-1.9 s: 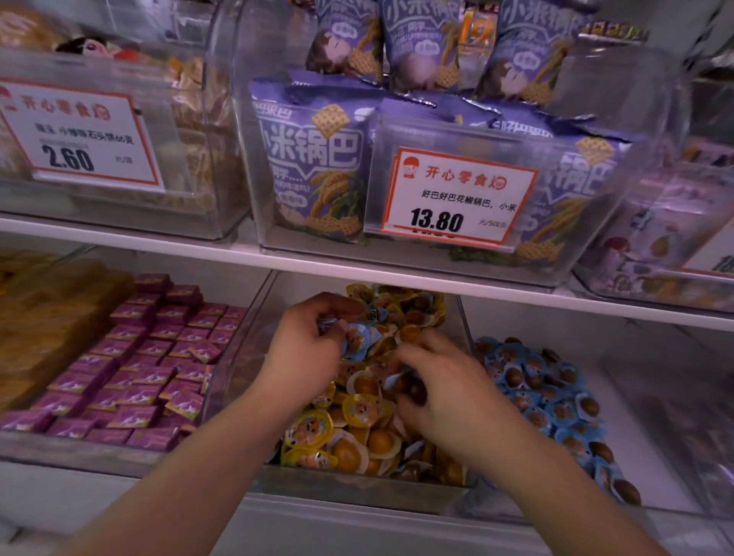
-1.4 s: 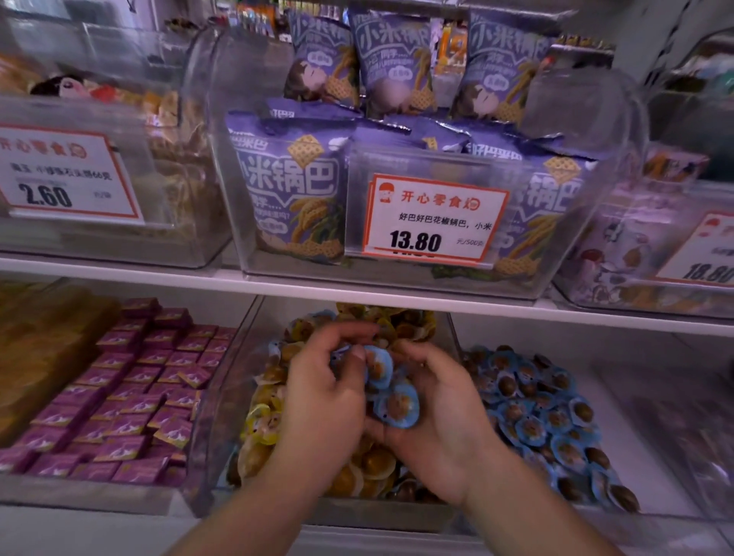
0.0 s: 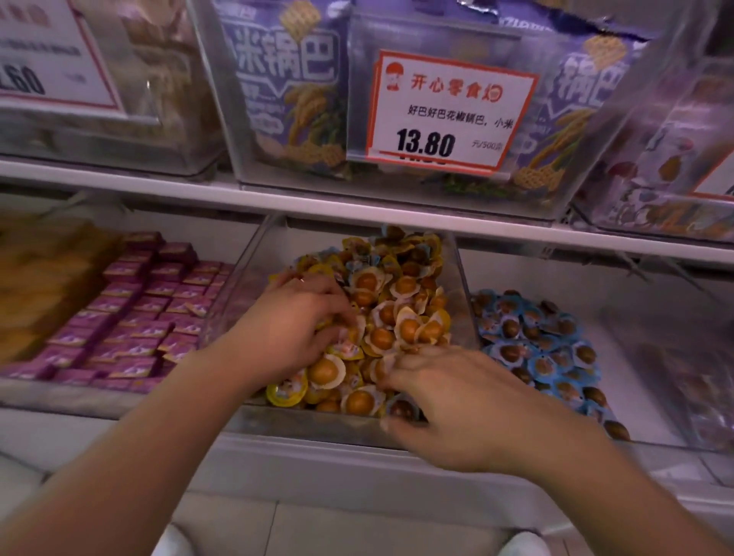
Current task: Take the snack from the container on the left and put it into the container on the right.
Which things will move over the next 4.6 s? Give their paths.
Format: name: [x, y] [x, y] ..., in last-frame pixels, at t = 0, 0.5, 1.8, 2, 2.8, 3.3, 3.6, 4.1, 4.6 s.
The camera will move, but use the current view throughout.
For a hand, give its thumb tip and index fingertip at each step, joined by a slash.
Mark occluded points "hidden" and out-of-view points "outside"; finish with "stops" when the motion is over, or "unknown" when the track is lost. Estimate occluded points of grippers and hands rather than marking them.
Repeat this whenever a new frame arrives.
bunch of blue snack cups: hidden hidden [295, 308] [296, 303] [369, 297] [544, 289] hidden hidden hidden
left hand: [348, 334]/[358, 323] [396, 379]/[393, 359] [287, 299]/[305, 282] [285, 293]/[301, 277] [371, 297]/[366, 251] [375, 292]/[380, 276] [368, 327]/[371, 311] [338, 349]/[344, 339] [337, 340]/[325, 318]
right hand: [376, 415]/[380, 392] [387, 380]/[390, 376] [326, 263]/[335, 240] [311, 280]/[307, 260] [387, 271]/[352, 279] [525, 285]/[523, 284] [562, 306]/[553, 284] [330, 306]/[324, 273] [332, 312]/[328, 288]

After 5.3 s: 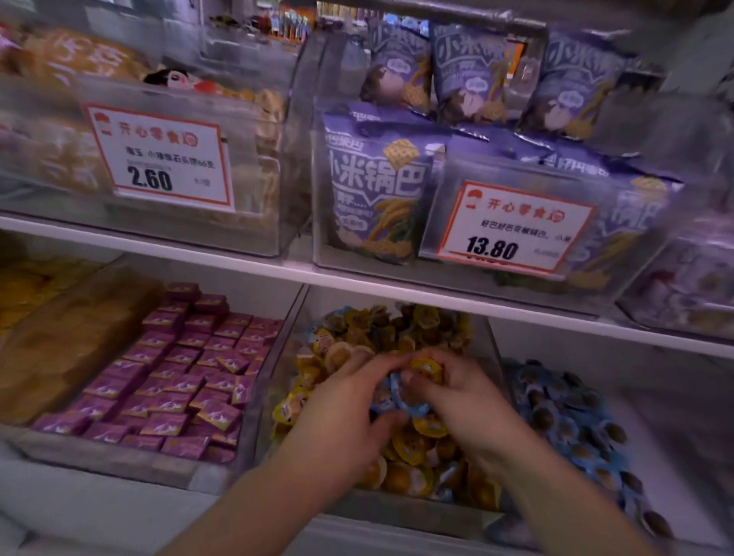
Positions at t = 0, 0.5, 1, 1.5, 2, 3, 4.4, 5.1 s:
bunch of blue snack cups: [404, 392] [432, 370] [418, 366] [403, 362] [458, 385] hidden hidden hidden
left hand: [410, 414]/[419, 355] [407, 438]/[385, 399] [328, 317]/[334, 322] [332, 322]/[344, 329] [462, 371]/[451, 332] [287, 336]/[301, 322] [336, 424]/[333, 406] [349, 373]/[349, 346]
right hand: [402, 376]/[395, 371] [422, 360]/[412, 343] [367, 382]/[368, 371] [405, 344]/[396, 349] [454, 359]/[424, 350] [468, 368]/[444, 357] [355, 416]/[340, 367] [335, 404]/[329, 373]

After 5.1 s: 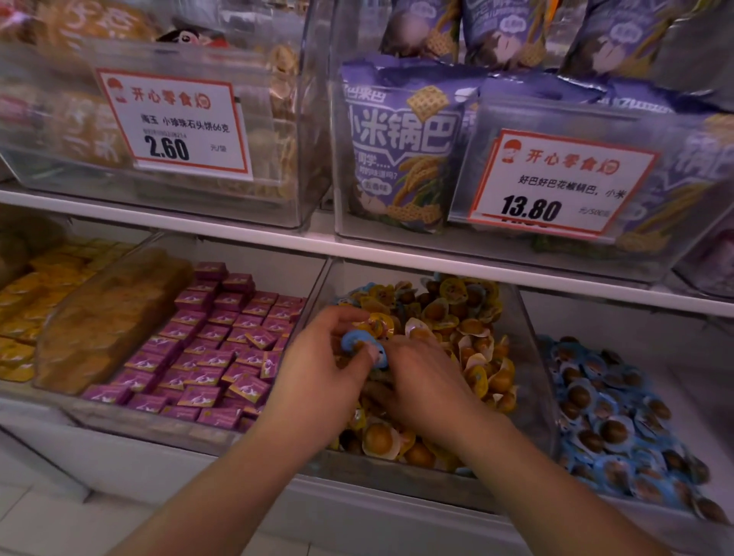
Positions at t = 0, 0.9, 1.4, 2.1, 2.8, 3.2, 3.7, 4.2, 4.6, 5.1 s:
bunch of blue snack cups: [364, 347] [279, 314] [251, 328] [257, 329] [259, 326] [271, 328] [263, 323] [269, 327] [291, 324] [494, 370]
blue snack cup: hidden hidden hidden hidden [297, 426] [303, 424] [365, 401] [345, 417] [353, 367] hidden
left hand: [374, 347]/[375, 320] [307, 286]/[313, 300] [278, 301]/[279, 314] [282, 303]/[283, 313] [289, 300]/[289, 314] [302, 300]/[301, 314] [299, 296]/[298, 310] [308, 302]/[304, 314] [341, 324]/[325, 302] [539, 384]/[498, 289]
right hand: [361, 378]/[354, 349] [371, 352]/[364, 351] [326, 423]/[322, 390] [293, 471]/[299, 403] [277, 460]/[297, 419] [287, 438]/[311, 418] [374, 395]/[385, 404] [314, 428]/[319, 412] [331, 375]/[336, 361] [484, 334]/[452, 323]

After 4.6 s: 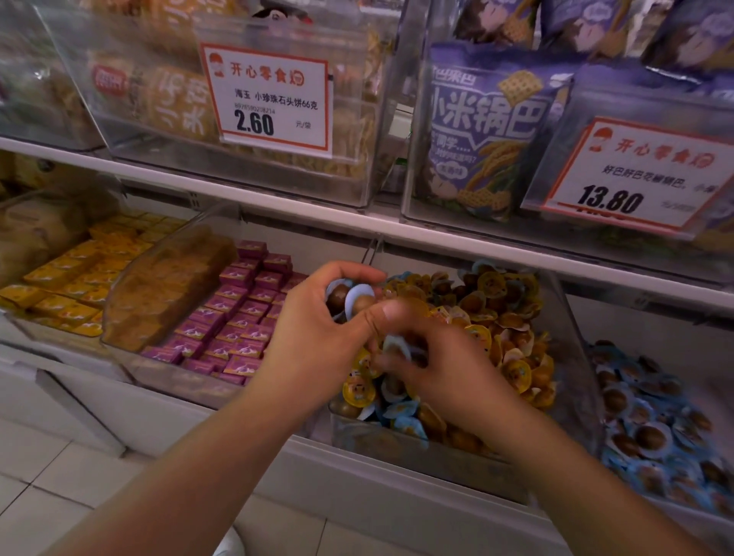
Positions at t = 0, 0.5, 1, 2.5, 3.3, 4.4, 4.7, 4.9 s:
bunch of blue snack cups: [350, 300] [547, 360] [674, 397] hidden hidden hidden hidden hidden
bunch of blue snack cups: hidden hidden hidden [390, 328] [382, 331] [619, 359] [596, 399] [652, 384]
left hand: [400, 304]/[382, 282] [597, 377]/[555, 282] outside/[659, 297] [330, 314]/[342, 294] [348, 310]/[359, 287] [449, 345]/[477, 335] [574, 369]/[600, 321] [597, 375]/[618, 332]
right hand: [376, 355]/[380, 342] [538, 324]/[504, 312] [656, 375]/[616, 354] [421, 337]/[419, 313] [371, 345]/[360, 323] [604, 337]/[602, 327] [601, 360]/[568, 339] [628, 355]/[631, 348]

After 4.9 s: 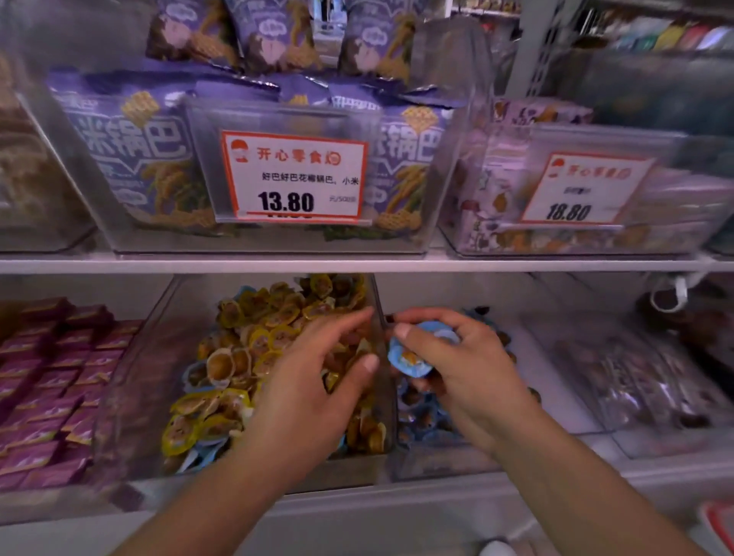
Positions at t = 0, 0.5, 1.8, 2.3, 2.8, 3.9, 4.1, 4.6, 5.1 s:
bunch of blue snack cups: hidden [325, 410] [308, 410] [320, 434] [319, 446] [246, 368] [291, 353] hidden hidden
left hand: [372, 355]/[377, 311] [317, 434]/[314, 415] [306, 399]/[294, 394] [350, 428]/[326, 436] [353, 487]/[338, 440] [243, 332]/[257, 335] [302, 357]/[310, 333] [324, 380]/[337, 369] [360, 421]/[365, 378]
right hand: [397, 329]/[396, 322] [408, 331]/[396, 323] [371, 360]/[360, 350] [367, 357]/[356, 351] [369, 359]/[358, 353] [279, 357]/[257, 370] [304, 332]/[257, 347] [429, 329]/[426, 331] [395, 340]/[385, 330]

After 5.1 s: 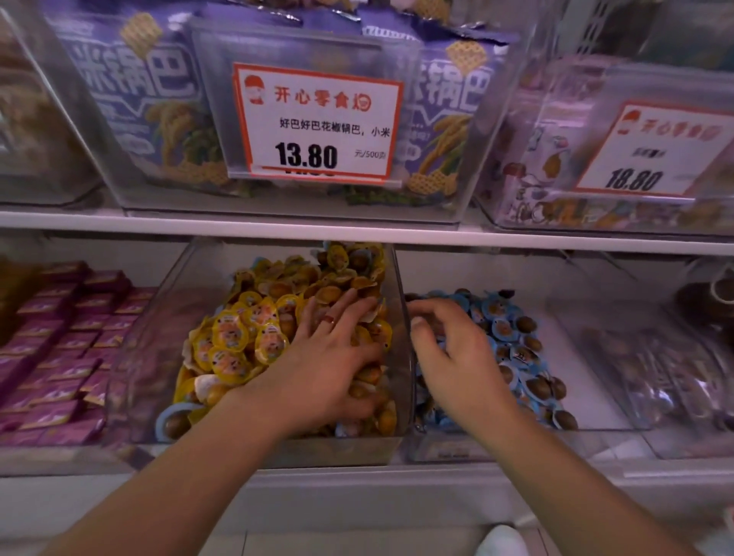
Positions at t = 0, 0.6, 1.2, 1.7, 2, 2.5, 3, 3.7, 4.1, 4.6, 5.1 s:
bunch of blue snack cups: hidden hidden [354, 418] [357, 413] hidden hidden hidden [257, 322] [270, 298] [325, 342] [475, 310]
left hand: [374, 400]/[381, 357] [351, 362]/[348, 338] [321, 369]/[313, 363] [377, 429]/[367, 348] [375, 430]/[382, 370] [361, 404]/[375, 368] [357, 390]/[372, 367] [263, 288]/[286, 297] [258, 281]/[282, 284] [340, 348]/[348, 307] [351, 315]/[363, 292]
right hand: [416, 319]/[405, 308] [415, 320]/[402, 309] [416, 322]/[402, 310] [416, 321]/[401, 310] [418, 323]/[402, 312] [416, 323]/[400, 310] [414, 323]/[399, 310] [280, 317]/[260, 313] [281, 327]/[260, 314] [346, 293]/[301, 297] [476, 277]/[462, 286]

